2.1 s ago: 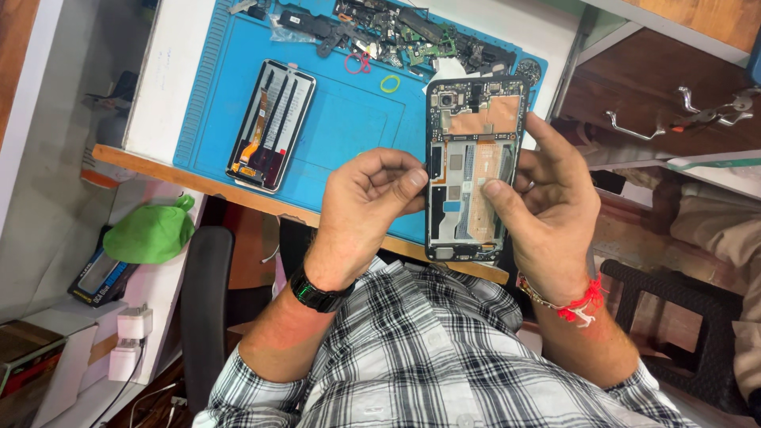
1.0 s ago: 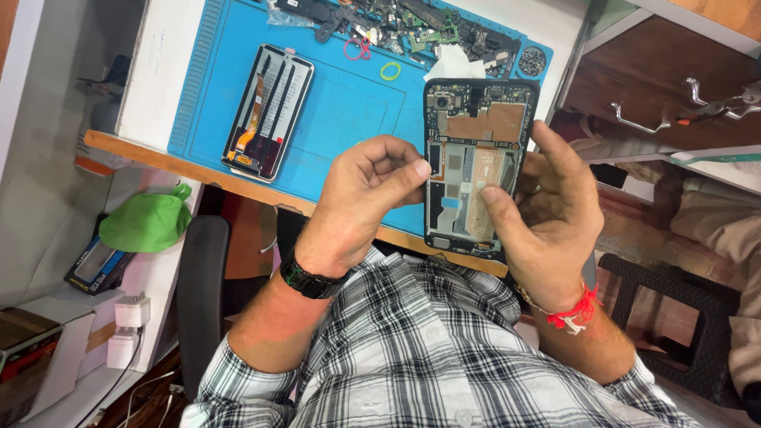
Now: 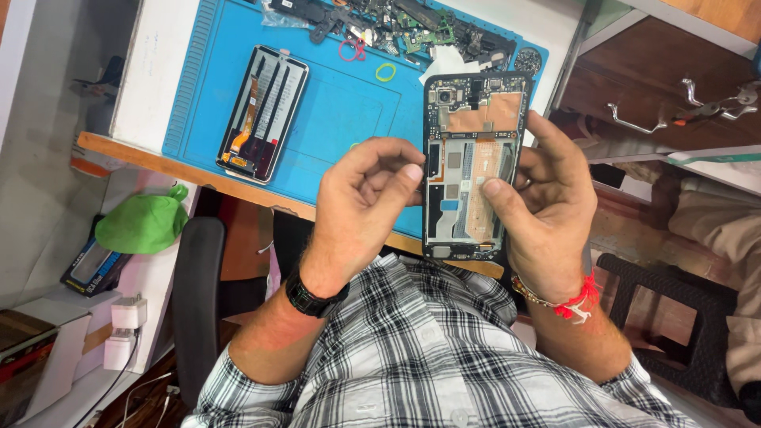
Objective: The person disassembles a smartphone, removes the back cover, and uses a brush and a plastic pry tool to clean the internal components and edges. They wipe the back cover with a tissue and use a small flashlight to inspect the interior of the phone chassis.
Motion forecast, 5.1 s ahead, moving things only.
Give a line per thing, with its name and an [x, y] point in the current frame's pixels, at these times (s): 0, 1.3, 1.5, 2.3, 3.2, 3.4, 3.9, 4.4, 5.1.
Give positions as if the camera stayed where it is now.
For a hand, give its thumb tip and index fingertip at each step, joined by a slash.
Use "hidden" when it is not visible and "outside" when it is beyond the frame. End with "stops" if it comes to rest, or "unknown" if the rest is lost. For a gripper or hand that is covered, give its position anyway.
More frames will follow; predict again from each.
opened smartphone chassis: [474, 166] [475, 170] [476, 170] [476, 170] [468, 172] [465, 173] [464, 171] [461, 173] [449, 175]
right hand: [490, 183]/[530, 116] [492, 183]/[532, 118] [494, 184]/[532, 119] [492, 186]/[533, 123] [486, 186]/[522, 119] [485, 184]/[514, 116] [485, 182]/[517, 115] [483, 179]/[504, 112] [466, 191]/[452, 124]

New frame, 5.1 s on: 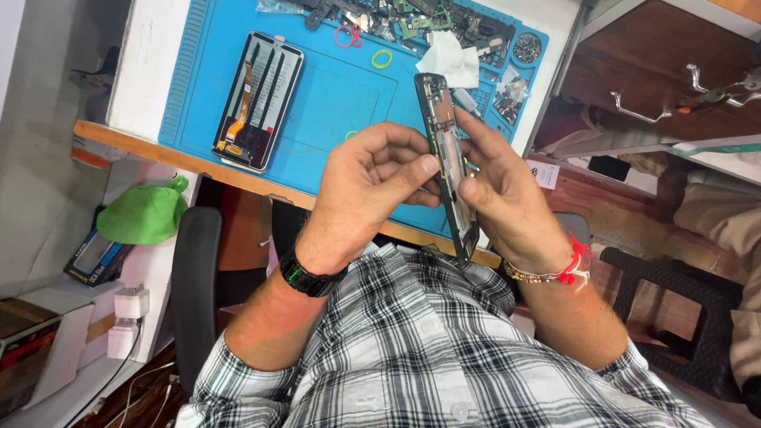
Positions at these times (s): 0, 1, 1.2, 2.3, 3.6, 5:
opened smartphone chassis: [448, 166] [450, 161] [430, 166] [449, 154] [441, 78] [426, 128]
left hand: [426, 161]/[429, 148] [437, 167]/[401, 98] [414, 146]/[392, 44] [407, 120]/[418, 96] [433, 67]/[377, 53] [391, 91]/outside
right hand: [465, 182]/[452, 114] [473, 168]/[435, 132] [467, 164]/[404, 147] [451, 176]/[421, 134] [437, 65]/[498, 68] [441, 204]/[474, 140]

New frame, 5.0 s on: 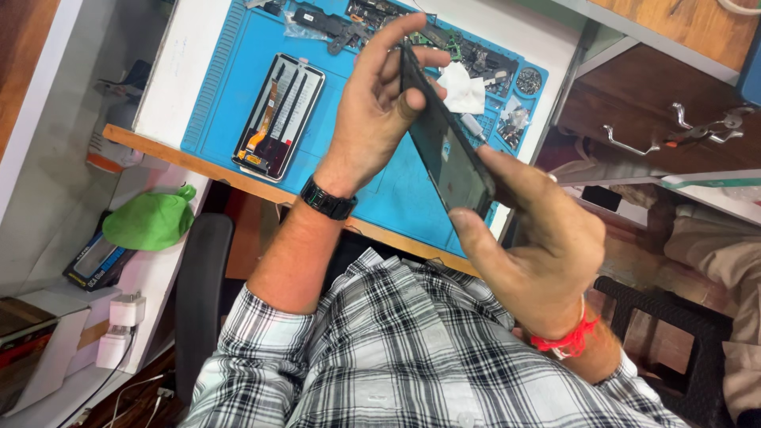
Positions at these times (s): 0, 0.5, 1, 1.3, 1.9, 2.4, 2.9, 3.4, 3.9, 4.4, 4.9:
opened smartphone chassis: [446, 143] [465, 144] [474, 133] [477, 117] [407, 128] [429, 135] [430, 135] [472, 76] [468, 62] [389, 140] [384, 153]
left hand: [418, 109]/[414, 24] [433, 98]/[416, 11] [438, 81]/[425, 8] [435, 61]/[413, 11] [342, 44]/[373, 57] [416, 127]/[396, 64] [425, 124]/[380, 47] [450, 53]/outside [454, 51]/[396, 10] [333, 105]/[371, 67] [333, 135]/[365, 62]
right hand: [458, 209]/[490, 152] [469, 197]/[520, 135] [481, 184]/[533, 123] [496, 164]/[554, 105] [456, 194]/[467, 149] [437, 180]/[461, 184] [438, 178]/[464, 182] [474, 134]/[511, 148] [478, 109]/[504, 120] [432, 204]/[437, 177] [433, 223]/[429, 191]

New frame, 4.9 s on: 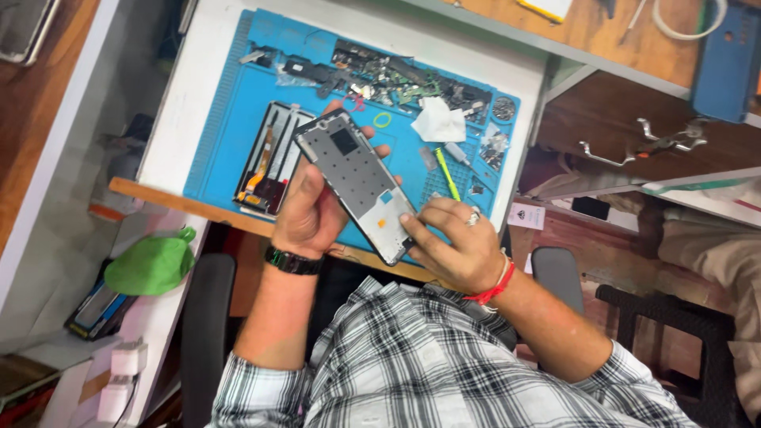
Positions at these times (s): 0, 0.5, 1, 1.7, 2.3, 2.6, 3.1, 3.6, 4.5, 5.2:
opened smartphone chassis: [359, 185] [372, 176] [406, 166] [406, 164] [403, 169] [404, 169] [404, 172] [404, 187] [423, 179] [422, 181]
left hand: [306, 175]/[335, 103] [367, 152]/[346, 105] [358, 150]/[362, 121] [371, 165]/[362, 128] [373, 172]/[361, 134] [373, 174]/[361, 137] [363, 170]/[358, 141] [303, 176]/[373, 156] [331, 152]/[400, 145] [330, 149]/[399, 145]
right hand: [414, 246]/[404, 217] [399, 243]/[398, 171] [430, 179]/[406, 161] [429, 185]/[411, 169] [429, 188]/[410, 171] [430, 188]/[411, 172] [430, 192]/[413, 175] [447, 200]/[435, 175] [459, 191]/[447, 174] [481, 203]/[478, 179]

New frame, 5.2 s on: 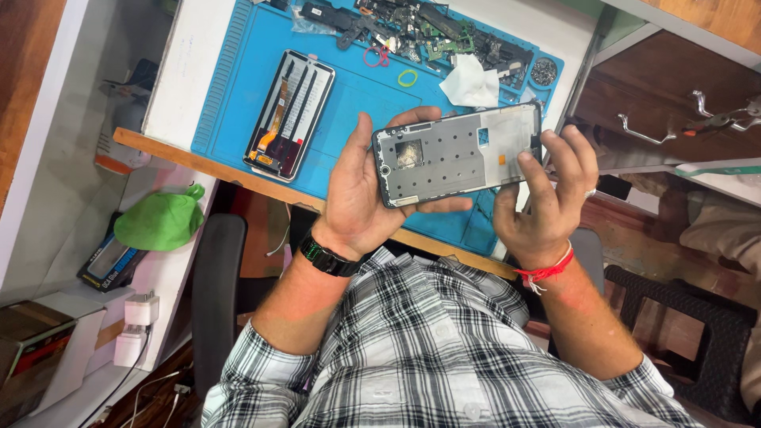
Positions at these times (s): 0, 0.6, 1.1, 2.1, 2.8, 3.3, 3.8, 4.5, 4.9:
opened smartphone chassis: [458, 155] [458, 154] [423, 142] [356, 154] [365, 154] [366, 153] [389, 154] [434, 176] [445, 168]
crumpled white tissue: [470, 83] [470, 83] [470, 83] [486, 75] [465, 107] stops
left hand: [358, 111]/[437, 111] [358, 111]/[438, 112] [320, 109]/[401, 103] [269, 146]/[332, 124] [277, 143]/[340, 124] [278, 141]/[343, 123] [304, 135]/[370, 122] [375, 154]/[416, 155] [386, 166]/[405, 155]
right hand: [519, 183]/[522, 155] [516, 183]/[521, 157] [529, 166]/[545, 143] [507, 77]/[505, 71] [564, 37]/[569, 17] unknown

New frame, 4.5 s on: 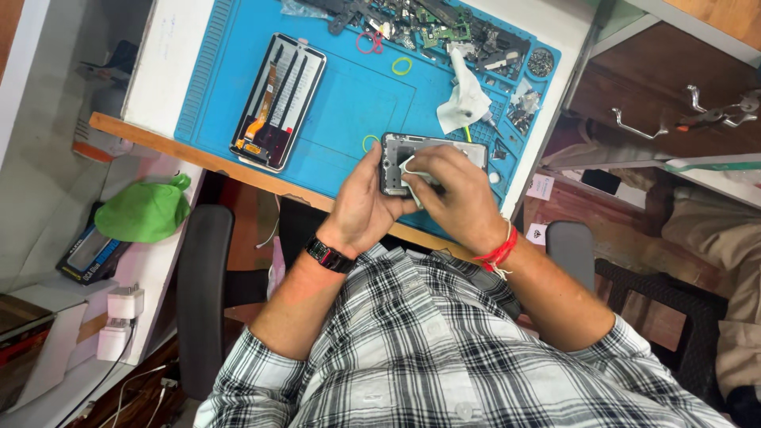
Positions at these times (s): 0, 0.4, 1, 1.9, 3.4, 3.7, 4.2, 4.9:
opened smartphone chassis: [433, 166] [444, 159] [448, 159] [445, 164] [345, 87] [311, 75] [371, 98] [435, 139]
small folded white wipe: [413, 178] [416, 168] [407, 164] [426, 175] hidden hidden hidden hidden
red and blue glue tube: hidden hidden hidden hidden hidden [546, 118] [461, 149] [453, 220]
left hand: [373, 144]/[415, 145] [385, 156]/[404, 145] [390, 159]/[397, 155] [377, 156]/[386, 149] [302, 145]/[287, 110] [237, 131]/[245, 123] [327, 128]/[328, 117] [445, 191]/[427, 170]
right hand: [409, 181]/[414, 168] [418, 169]/[418, 156] [416, 174]/[406, 155] [435, 170]/[430, 155] unknown

